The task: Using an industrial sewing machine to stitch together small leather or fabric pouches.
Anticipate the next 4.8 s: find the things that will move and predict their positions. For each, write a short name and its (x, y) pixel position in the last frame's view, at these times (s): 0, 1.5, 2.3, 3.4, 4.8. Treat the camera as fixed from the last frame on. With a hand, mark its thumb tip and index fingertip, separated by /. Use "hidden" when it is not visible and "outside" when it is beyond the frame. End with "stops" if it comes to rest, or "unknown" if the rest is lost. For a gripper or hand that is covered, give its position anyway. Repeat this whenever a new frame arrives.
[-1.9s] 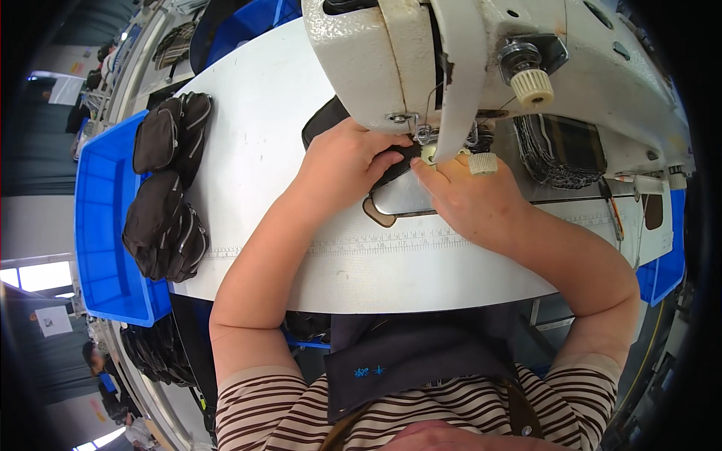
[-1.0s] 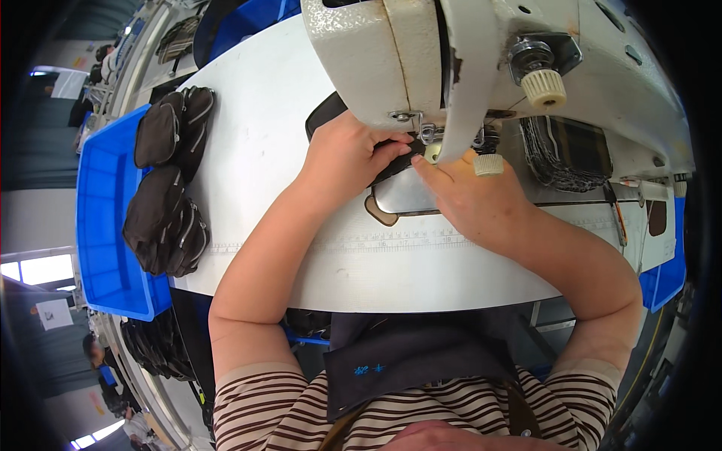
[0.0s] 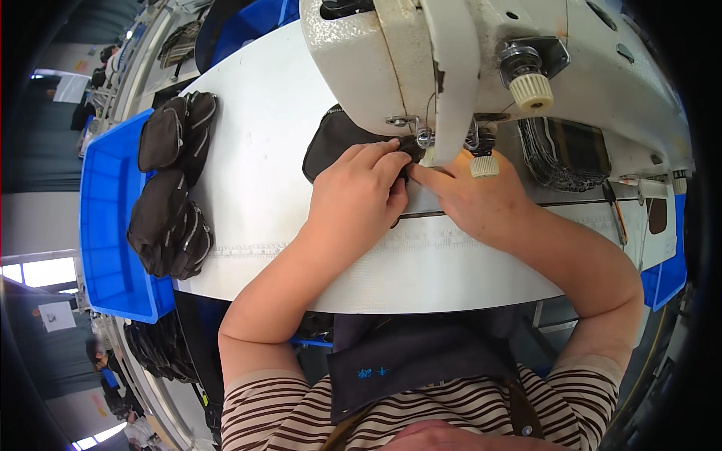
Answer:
black zippered fabric pouch: (357, 154) (355, 155) (356, 158) (359, 167) (363, 176)
left hand: (395, 183)/(403, 159) (401, 168)/(396, 162) (398, 172)/(401, 165) (394, 176)/(413, 157) (390, 206)/(417, 175)
right hand: (445, 190)/(422, 167) (441, 189)/(418, 166) (442, 197)/(419, 180) (441, 205)/(423, 182) (447, 216)/(433, 199)

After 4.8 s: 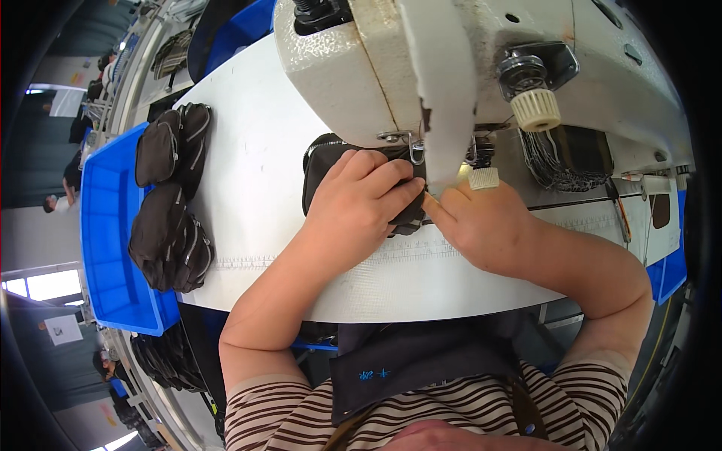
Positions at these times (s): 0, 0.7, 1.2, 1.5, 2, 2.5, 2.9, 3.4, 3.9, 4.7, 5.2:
black zippered fabric pouch: (362, 184) (368, 186) (364, 174) (365, 170) (363, 161) (363, 159) (365, 159) (363, 155) (361, 144) stops
left hand: (391, 213)/(417, 181) (402, 227)/(424, 179) (395, 205)/(417, 171) (393, 200)/(417, 168) (396, 196)/(409, 164) (395, 182)/(417, 169) (401, 181)/(413, 170) (399, 182)/(410, 172) (402, 167)/(411, 154) stops
right hand: (449, 221)/(434, 204) (450, 236)/(443, 223) (446, 223)/(430, 204) (448, 220)/(427, 198) (455, 213)/(426, 185) (451, 213)/(438, 197) (447, 214)/(426, 192) (448, 217)/(425, 192) (450, 198)/(423, 173) (448, 205)/(418, 178) (449, 204)/(420, 176)

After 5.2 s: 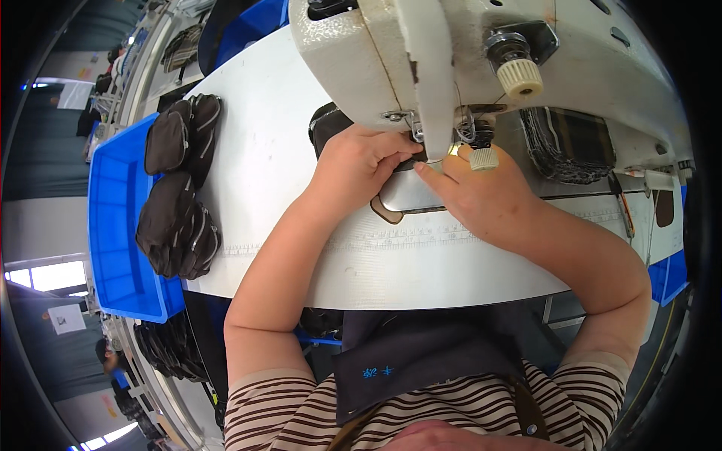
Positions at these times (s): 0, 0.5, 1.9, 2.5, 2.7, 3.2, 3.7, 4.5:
black zippered fabric pouch: (364, 135) (364, 135) (365, 130) (363, 143) (363, 143) (364, 151) (363, 156) (358, 161)
left hand: (404, 155)/(416, 147) (403, 150)/(411, 143) (402, 155)/(399, 150) (400, 163)/(400, 155) (396, 166)/(402, 159) (395, 145)/(399, 136) (391, 147)/(394, 139) (400, 172)/(406, 156)
right hand: (454, 195)/(426, 166) (452, 188)/(427, 161) (447, 179)/(424, 158) (446, 195)/(424, 170) (443, 193)/(416, 173) (437, 195)/(420, 169) (436, 197)/(419, 173) (448, 195)/(423, 171)

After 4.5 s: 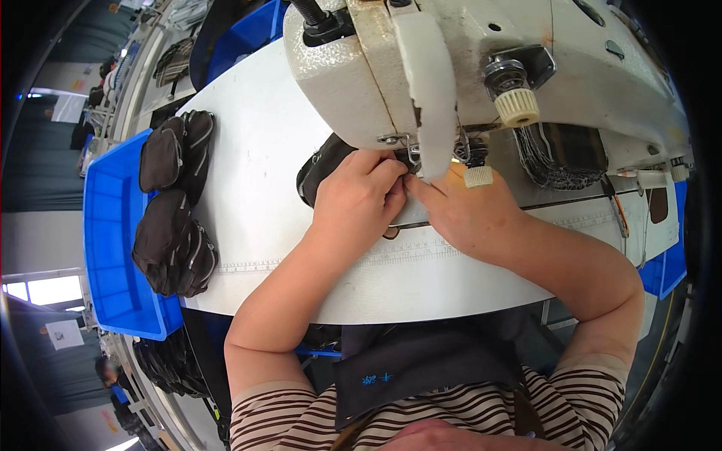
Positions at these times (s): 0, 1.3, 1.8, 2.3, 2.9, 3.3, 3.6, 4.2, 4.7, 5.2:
black zippered fabric pouch: (353, 176) (355, 172) (360, 178) (363, 181) (368, 185) (377, 192) (377, 192) (385, 206) stops
left hand: (395, 186)/(400, 170) (396, 181)/(408, 162) (395, 184)/(414, 164) (407, 206)/(407, 167) (400, 204)/(409, 171) (416, 225)/(420, 177) (407, 226)/(416, 178) (421, 220)/(415, 177) (417, 198)/(417, 168) (417, 191)/(412, 160)
right hand: (442, 207)/(418, 184) (438, 212)/(422, 187) (445, 212)/(425, 186) (452, 199)/(428, 175) (445, 218)/(424, 195) (455, 221)/(437, 199) (455, 222)/(435, 197) (463, 222)/(446, 201) (455, 221)/(440, 200) (455, 218)/(440, 196)

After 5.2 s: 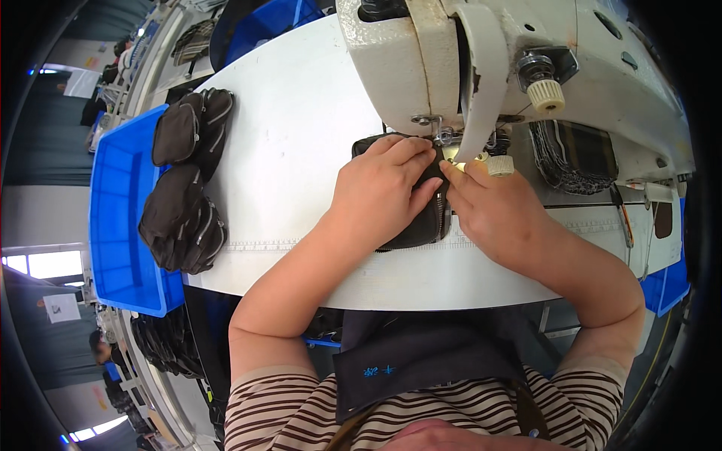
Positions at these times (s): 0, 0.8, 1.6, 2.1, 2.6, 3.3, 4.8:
black zippered fabric pouch: (399, 191) (392, 175) (393, 178) (396, 178) (391, 156) (390, 157) (388, 146)
left hand: (434, 182)/(430, 151) (402, 193)/(423, 164) (405, 203)/(432, 181) (414, 211)/(440, 184) (404, 180)/(425, 155) (415, 196)/(434, 166) (425, 176)/(430, 165)
right hand: (468, 212)/(455, 190) (442, 233)/(441, 216) (443, 239)/(442, 223) (448, 245)/(448, 226) (451, 223)/(445, 202) (453, 226)/(439, 198) (453, 214)/(443, 192)

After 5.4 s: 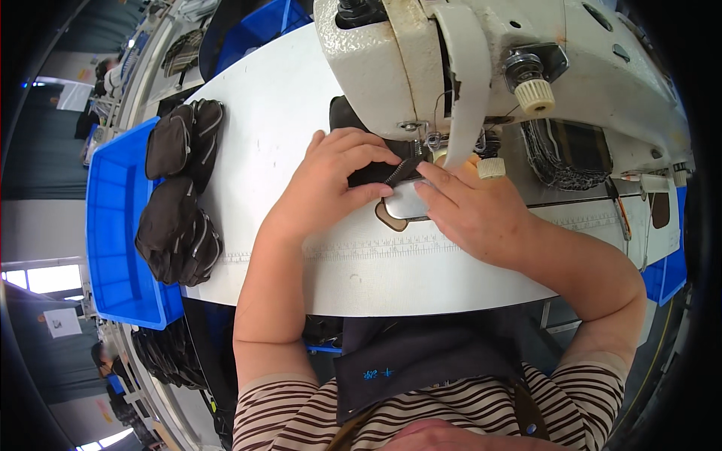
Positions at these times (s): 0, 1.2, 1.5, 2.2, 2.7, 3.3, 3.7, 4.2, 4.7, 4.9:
left hand: (384, 192)/(390, 160) (400, 183)/(410, 170) (385, 151)/(391, 132) (404, 178)/(402, 155) (401, 172)/(411, 157) (399, 179)/(416, 163) (399, 179)/(420, 166) (401, 184)/(421, 168) (406, 182)/(424, 161) (407, 185)/(422, 159)
right hand: (443, 210)/(432, 189) (436, 217)/(437, 204) (439, 219)/(429, 195) (440, 209)/(433, 188) (433, 223)/(422, 200) (436, 222)/(422, 201) (437, 223)/(423, 202) (441, 222)/(427, 200) (441, 215)/(434, 197) (442, 213)/(435, 196)

